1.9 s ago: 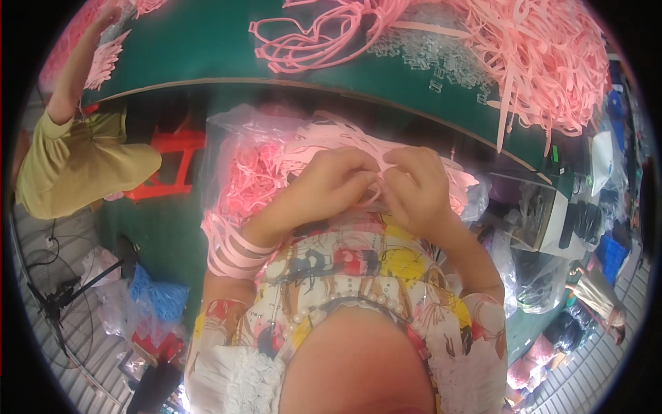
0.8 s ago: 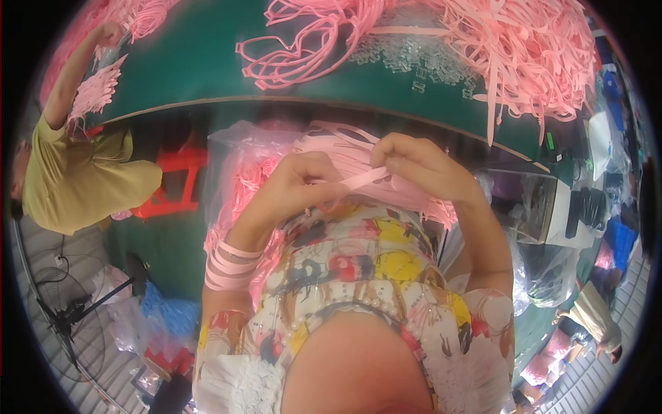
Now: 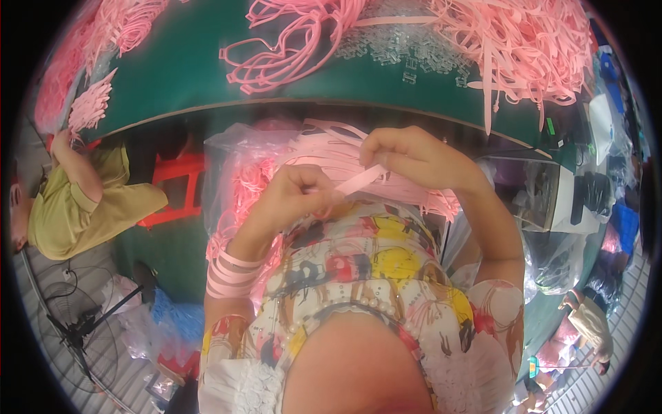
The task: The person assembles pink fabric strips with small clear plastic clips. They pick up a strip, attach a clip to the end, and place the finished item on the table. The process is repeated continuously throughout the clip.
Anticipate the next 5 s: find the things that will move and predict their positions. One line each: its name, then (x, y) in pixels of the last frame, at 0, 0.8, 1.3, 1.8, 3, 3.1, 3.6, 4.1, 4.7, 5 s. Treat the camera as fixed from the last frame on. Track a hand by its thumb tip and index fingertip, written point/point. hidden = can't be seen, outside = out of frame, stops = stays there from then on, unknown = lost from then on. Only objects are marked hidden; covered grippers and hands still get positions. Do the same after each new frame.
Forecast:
pink glasses-shaped loop frame: (323, 214) hidden hidden (338, 217) hidden hidden hidden hidden hidden hidden
pale pink strip: (360, 181) (368, 191) (367, 190) (355, 190) (354, 183) (349, 181) (344, 165) (344, 187) (342, 181) (348, 185)
small clear plastic clip: hidden (406, 91) (405, 110) (350, 178) (355, 181) (353, 181) (347, 162) (348, 184) (342, 180) (348, 185)
left hand: (338, 198)/(333, 202) (357, 207)/(355, 206) (356, 200)/(353, 207) (348, 193)/(347, 202) (344, 187)/(349, 172) (342, 186)/(346, 169) (339, 171)/(344, 164) (351, 197)/(341, 183) (332, 183)/(329, 178) (338, 190)/(338, 184)
right hand: (381, 161)/(367, 161) (406, 113)/(412, 93) (409, 116)/(412, 104) (359, 179)/(355, 171) (364, 175)/(363, 180) (363, 183)/(366, 190) (352, 161)/(353, 157) (361, 185)/(357, 177) (352, 180)/(357, 189) (347, 175)/(351, 185)

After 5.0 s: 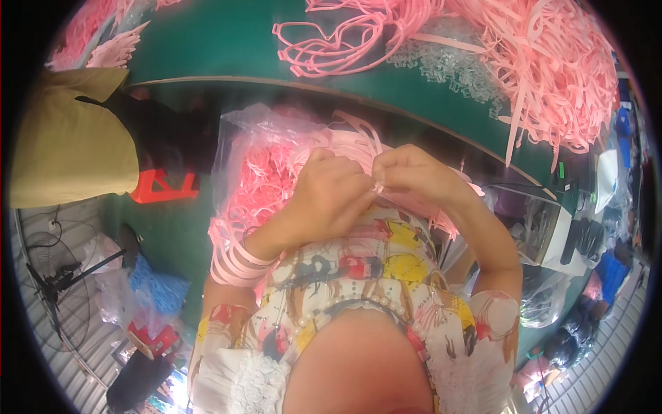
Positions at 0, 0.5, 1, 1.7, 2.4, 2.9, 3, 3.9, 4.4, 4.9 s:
pink glasses-shaped loop frame: hidden (350, 206) (376, 151) (488, 147) (426, 148) (408, 159) (407, 158) (443, 183) hidden hidden
pale pink strip: (378, 187) (360, 173) (423, 149) hidden hidden hidden hidden hidden hidden hidden
small clear plastic clip: (378, 187) (362, 170) hidden hidden hidden hidden hidden hidden hidden hidden
pale pink strip: hidden hidden hidden (327, 145) (400, 168) (389, 169) (385, 170) (398, 166) (411, 186) (412, 190)
left hand: (367, 191)/(368, 185) (350, 168)/(360, 182) (312, 148)/(317, 144) (308, 117)/(328, 112) (385, 163)/(397, 163) (385, 174)/(402, 156) (386, 172)/(402, 157) (371, 151)/(378, 167) (391, 185)/(389, 178) (393, 174)/(391, 183)
right hand: (379, 178)/(380, 189) (373, 172)/(369, 168) (420, 158)/(408, 144) (532, 223)/(514, 209) (408, 201)/(436, 141) (404, 211)/(415, 151) (401, 209)/(413, 150) (429, 192)/(428, 162) (427, 195)/(427, 189) (436, 197)/(438, 197)

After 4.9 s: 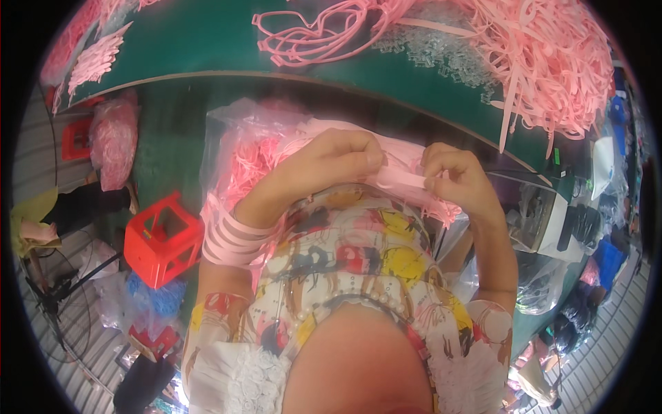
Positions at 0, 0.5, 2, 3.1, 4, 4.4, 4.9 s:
small clear plastic clip: hidden hidden hidden (419, 136) (420, 167) (415, 169) (407, 186)
left hand: (380, 163)/(379, 172) (380, 149)/(381, 166) (407, 82)/(412, 70) (415, 139)/(419, 131) (399, 176)/(413, 167) (402, 176)/(409, 168) (398, 187)/(399, 187)
right hand: (427, 185)/(429, 185) (427, 188)/(428, 186) (428, 186)/(430, 183) (427, 181)/(429, 175) (425, 185)/(426, 182) (424, 177)/(422, 179) (417, 186)/(416, 185)

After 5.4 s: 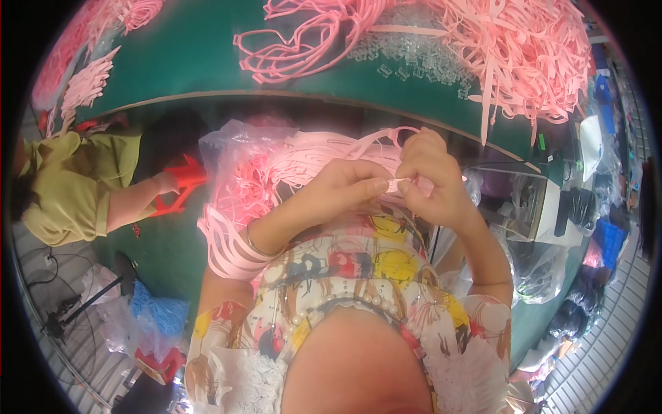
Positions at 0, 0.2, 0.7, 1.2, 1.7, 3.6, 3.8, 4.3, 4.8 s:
pink glasses-shaped loop frame: (405, 131) (403, 132) (398, 133) (393, 134) hidden (298, 55) (296, 54) (291, 52) (291, 52)
pale pink strip: (394, 185) (395, 178) (391, 169) (375, 203) (376, 174) hidden hidden hidden hidden
small clear plastic clip: (394, 184) (390, 178) (391, 166) (376, 203) (374, 172) hidden hidden hidden hidden
left hand: (385, 184)/(391, 190) (384, 177)/(388, 184) (377, 172)/(377, 166) (370, 191)/(371, 201) (364, 169)/(367, 156) (289, 99)/(285, 87) (275, 91)/(268, 74) (333, 155)/(347, 126) (344, 181)/(348, 175)
right hand: (405, 187)/(407, 181) (393, 193)/(395, 169) (396, 176)/(395, 163) (387, 209)/(382, 200) (386, 178)/(378, 169) (343, 36)/(330, 29) (332, 35)/(325, 34) (351, 149)/(340, 139) (429, 177)/(432, 170)

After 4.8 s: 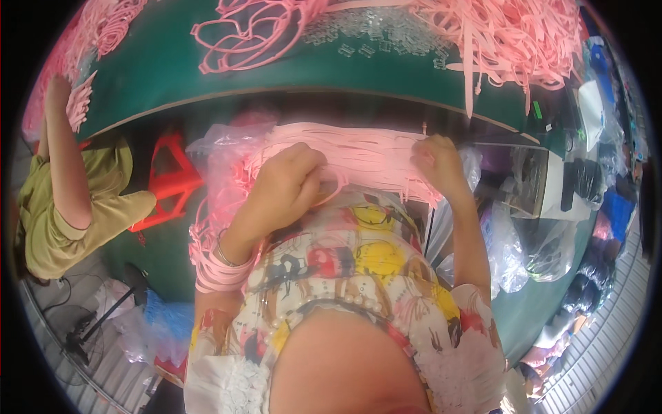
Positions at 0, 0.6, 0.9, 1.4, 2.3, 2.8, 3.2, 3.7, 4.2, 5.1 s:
pink glasses-shaped loop frame: (333, 190) (357, 190) (376, 200) (346, 195) (316, 190) (321, 188) (301, 186) (285, 191) (282, 195) (283, 202)
pale pink strip: hidden (406, 165) (406, 181) (387, 147) (327, 167) (332, 160) (322, 147) (305, 156) (314, 157) (322, 165)
left hand: (316, 172)/(320, 165) (347, 181)/(352, 175) (369, 187)/(376, 183) (333, 189)/(343, 180) (310, 166)/(321, 173) (314, 164)/(314, 160) (301, 156)/(308, 155) (276, 164)/(289, 163) (290, 168)/(291, 181) (294, 181)/(296, 188)
right hand: (417, 158)/(419, 150) (419, 170)/(421, 161) (420, 186)/(420, 169) (440, 142)/(446, 128) (337, 164)/(337, 177) (326, 163)/(328, 152) (332, 126)/(329, 127) (329, 150)/(326, 151) (338, 148)/(338, 147) (349, 148)/(340, 139)

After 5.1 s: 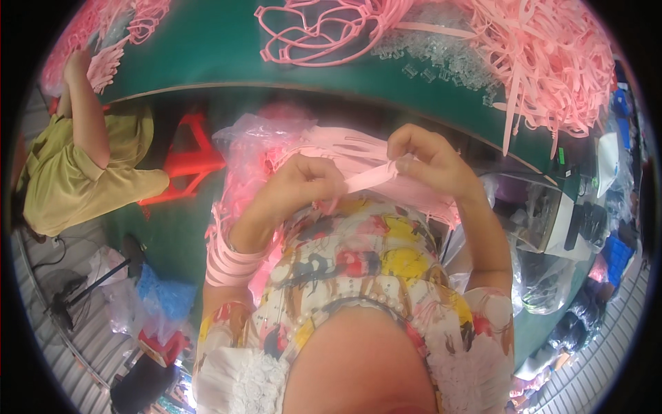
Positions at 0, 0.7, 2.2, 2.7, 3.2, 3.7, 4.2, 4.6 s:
pink glasses-shaped loop frame: (326, 207) hidden (341, 211) hidden hidden hidden hidden (291, 132)
pale pink strip: (370, 178) (372, 195) (381, 204) (367, 187) (363, 170) (361, 162) (360, 177) (361, 181)
small clear plastic clip: hidden hidden (362, 189) (369, 184) (366, 168) (362, 160) (361, 176) (360, 179)
left hand: (339, 188)/(340, 195) (358, 201)/(360, 207) (352, 193)/(354, 198) (356, 193)/(360, 177) (357, 176)/(361, 163) (351, 164)/(358, 157) (357, 186)/(349, 178) (349, 186)/(350, 178)
right hand: (398, 167)/(391, 157) (401, 108)/(405, 89) (375, 189)/(368, 184) (378, 184)/(380, 188) (373, 167)/(373, 163) (368, 161)/(369, 155) (373, 180)/(371, 171) (367, 172)/(369, 186)

